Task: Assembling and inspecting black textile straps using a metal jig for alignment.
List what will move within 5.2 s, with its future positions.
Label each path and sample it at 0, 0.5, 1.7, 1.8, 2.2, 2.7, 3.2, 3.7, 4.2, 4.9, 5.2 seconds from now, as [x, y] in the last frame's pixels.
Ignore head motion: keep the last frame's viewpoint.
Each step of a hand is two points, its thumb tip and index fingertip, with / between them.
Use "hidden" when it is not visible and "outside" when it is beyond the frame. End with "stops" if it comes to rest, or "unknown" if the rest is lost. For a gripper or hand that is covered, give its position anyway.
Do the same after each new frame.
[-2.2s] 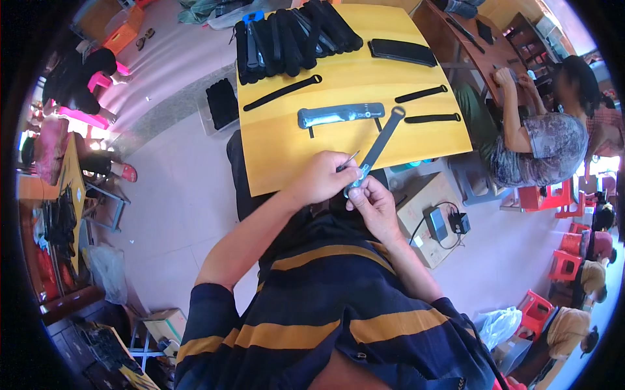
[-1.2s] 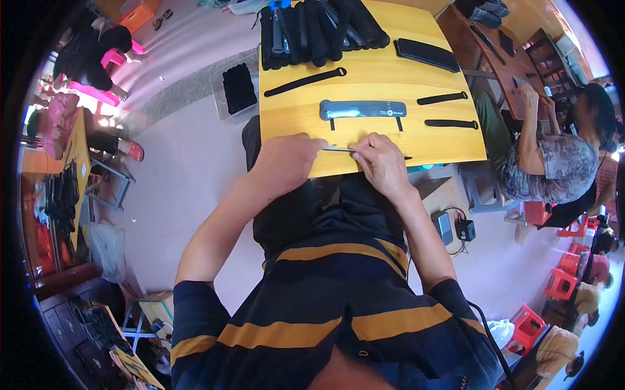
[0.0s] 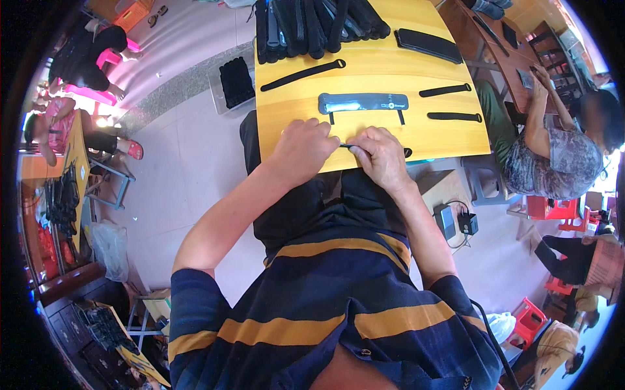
black strap with glossy printed side: [349, 146] [345, 148] [342, 146] [341, 146] [340, 147] [339, 148] [338, 148] [342, 150] [346, 150] [371, 137] [354, 125]
black hook-and-loop strap: hidden hidden hidden hidden hidden hidden hidden hidden hidden [371, 137] [354, 125]
left hand: [327, 147]/[332, 144] [311, 145]/[317, 140] [300, 153]/[309, 145] [300, 154]/[309, 147] [299, 152]/[306, 150] [300, 153]/[306, 151] [302, 154]/[309, 151] [302, 152]/[307, 151] [297, 153]/[304, 152] [298, 147]/[304, 148] [298, 146]/[301, 147]
right hand: [355, 150]/[354, 144] [356, 149]/[356, 145] [332, 149]/[333, 143] [331, 150]/[332, 143] [331, 151]/[329, 144] [330, 151]/[328, 145] [330, 151]/[329, 145] [329, 151]/[329, 146] [327, 150]/[329, 148] [326, 151]/[327, 148] [325, 149]/[326, 140]

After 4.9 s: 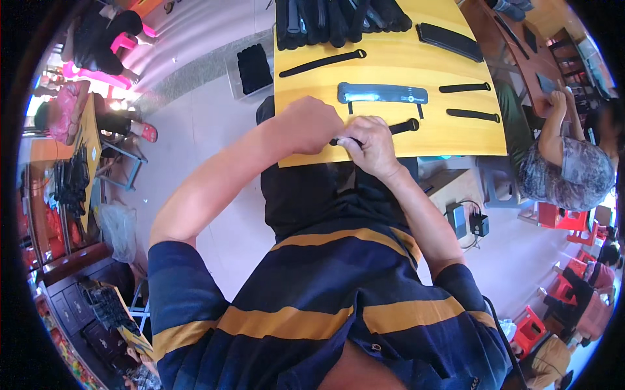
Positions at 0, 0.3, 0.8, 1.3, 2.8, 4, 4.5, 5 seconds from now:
yellow-handled screwdriver: hidden hidden [347, 147] [359, 153] [364, 145] [362, 142] [363, 139] [365, 135]
black strap with glossy printed side: [390, 130] [373, 116] [391, 109] [392, 108] [404, 104] [401, 100] [411, 100] [419, 105]
black hook-and-loop strap: [390, 130] [373, 116] [391, 109] [392, 108] [404, 104] hidden hidden hidden
left hand: [315, 135]/[322, 137] [315, 134]/[318, 136] [340, 144]/[342, 147] [350, 154]/[353, 157] [358, 140]/[370, 136] [355, 141]/[365, 140] [361, 140]/[369, 136] [363, 140]/[368, 139]
right hand: [343, 140]/[344, 137] [343, 139]/[344, 130] [360, 145]/[357, 149] [369, 149]/[364, 153] [377, 145]/[370, 152] [374, 145]/[374, 141] [374, 141]/[373, 147] [380, 134]/[379, 144]

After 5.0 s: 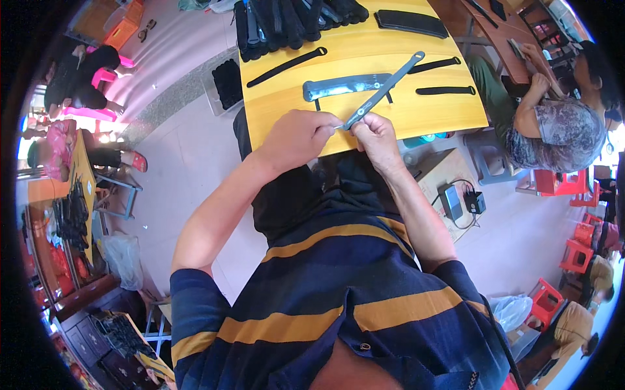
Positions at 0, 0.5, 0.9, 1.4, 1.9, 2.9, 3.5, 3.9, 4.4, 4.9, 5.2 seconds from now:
yellow-handled screwdriver: [334, 128] [329, 134] [324, 135] [325, 128] [319, 164] [186, 188] [199, 152] [365, 12] [295, 85] hidden hidden
black strap with glossy printed side: [385, 90] [371, 84] [359, 88] [350, 93] [339, 96] [409, 200] [452, 142] [413, 160] [413, 159] [404, 157] [400, 156]
black hook-and-loop strap: hidden hidden hidden [350, 93] [339, 96] [269, 192] [222, 103] [404, 11] [351, 48] stops
left hand: [332, 133]/[338, 132] [333, 138]/[327, 139] [333, 147]/[321, 147] [341, 142]/[325, 148] [352, 174]/[333, 175] [202, 199]/[182, 199] [211, 110]/[199, 131] outside/[391, 10] [331, 65]/[320, 74] [310, 72]/[300, 76] [257, 73]/[263, 68]
right hand: [351, 125]/[351, 135] [343, 137]/[340, 142] [345, 138]/[334, 143] [350, 130]/[344, 150] [348, 151]/[350, 172] [477, 204]/[475, 213] [481, 163]/[470, 165] [436, 172]/[427, 187] [430, 169]/[422, 182] [424, 166]/[419, 181] [420, 162]/[414, 178]

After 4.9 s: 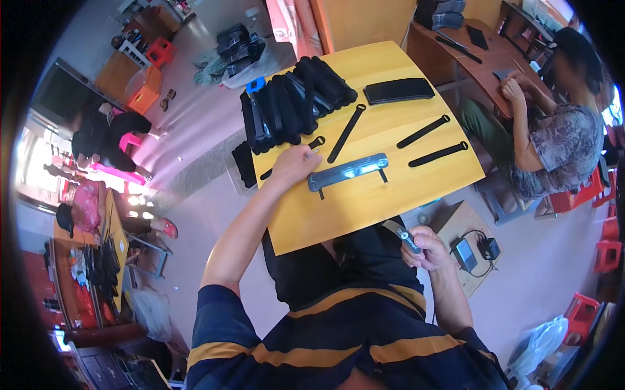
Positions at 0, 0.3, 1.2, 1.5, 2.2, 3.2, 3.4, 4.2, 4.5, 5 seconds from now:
black strap with glossy printed side: [400, 232] [397, 232] [371, 249] [362, 250] [346, 235] [355, 188] stops
left hand: [314, 159]/[307, 163] [268, 165]/[273, 160] [324, 209]/[329, 190] [338, 262]/[350, 253] [307, 225]/[315, 219] [311, 196]/[314, 204] stops
right hand: [419, 238]/[417, 251] [414, 235]/[412, 249] [399, 259]/[400, 276] [388, 253]/[391, 271] [388, 244]/[403, 242] [395, 175]/[394, 173] [395, 170]/[393, 168] stops

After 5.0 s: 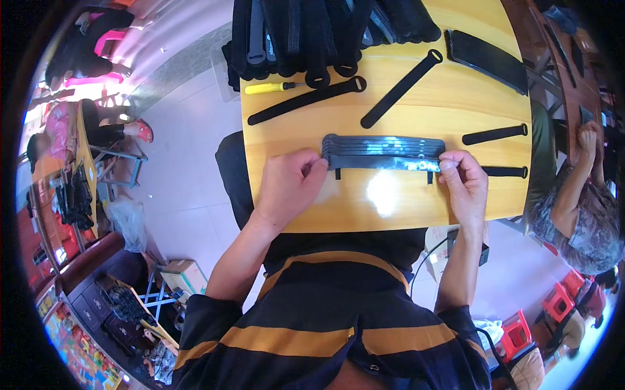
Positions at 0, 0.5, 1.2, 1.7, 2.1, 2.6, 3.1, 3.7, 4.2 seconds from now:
left hand: [323, 164]/[316, 174] [323, 161]/[316, 172] [321, 163]/[313, 171] [322, 161]/[313, 170] [321, 162]/[312, 157] [356, 206]/[355, 163] [356, 205]/[352, 158] [332, 196]/[319, 151] [333, 193]/[326, 149]
right hand: [443, 161]/[441, 159] [442, 160]/[442, 158] [439, 158]/[440, 158] [439, 156]/[442, 158] [439, 156]/[448, 151] [357, 199]/[367, 154] [401, 186]/[432, 148] stops

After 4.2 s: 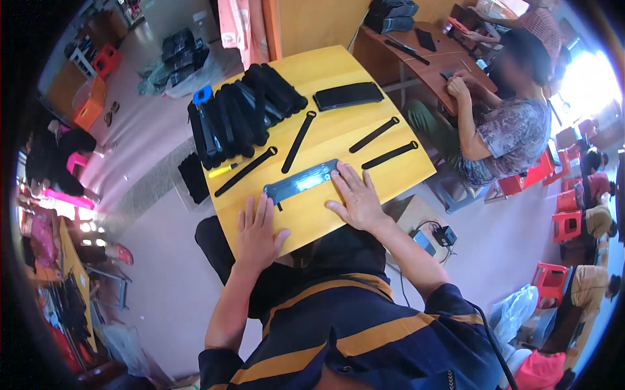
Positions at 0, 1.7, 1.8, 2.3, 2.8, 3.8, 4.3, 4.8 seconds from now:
black strap with glossy printed side: [245, 172] [252, 171] [254, 169] [254, 179] [259, 183] [286, 233] [287, 236] [308, 203]
left hand: [287, 233]/[269, 201] [235, 190]/[231, 189] [236, 194]/[234, 196] [272, 207]/[265, 202] [248, 204]/[243, 202] [304, 263]/[301, 255] [263, 231]/[269, 232] [268, 216]/[271, 220]
right hand: [329, 205]/[337, 173] [330, 214]/[327, 190] [322, 217]/[318, 196] [297, 202]/[283, 202] [305, 216]/[295, 213] [284, 231]/[277, 222] [307, 238]/[296, 228] [339, 194]/[340, 193]

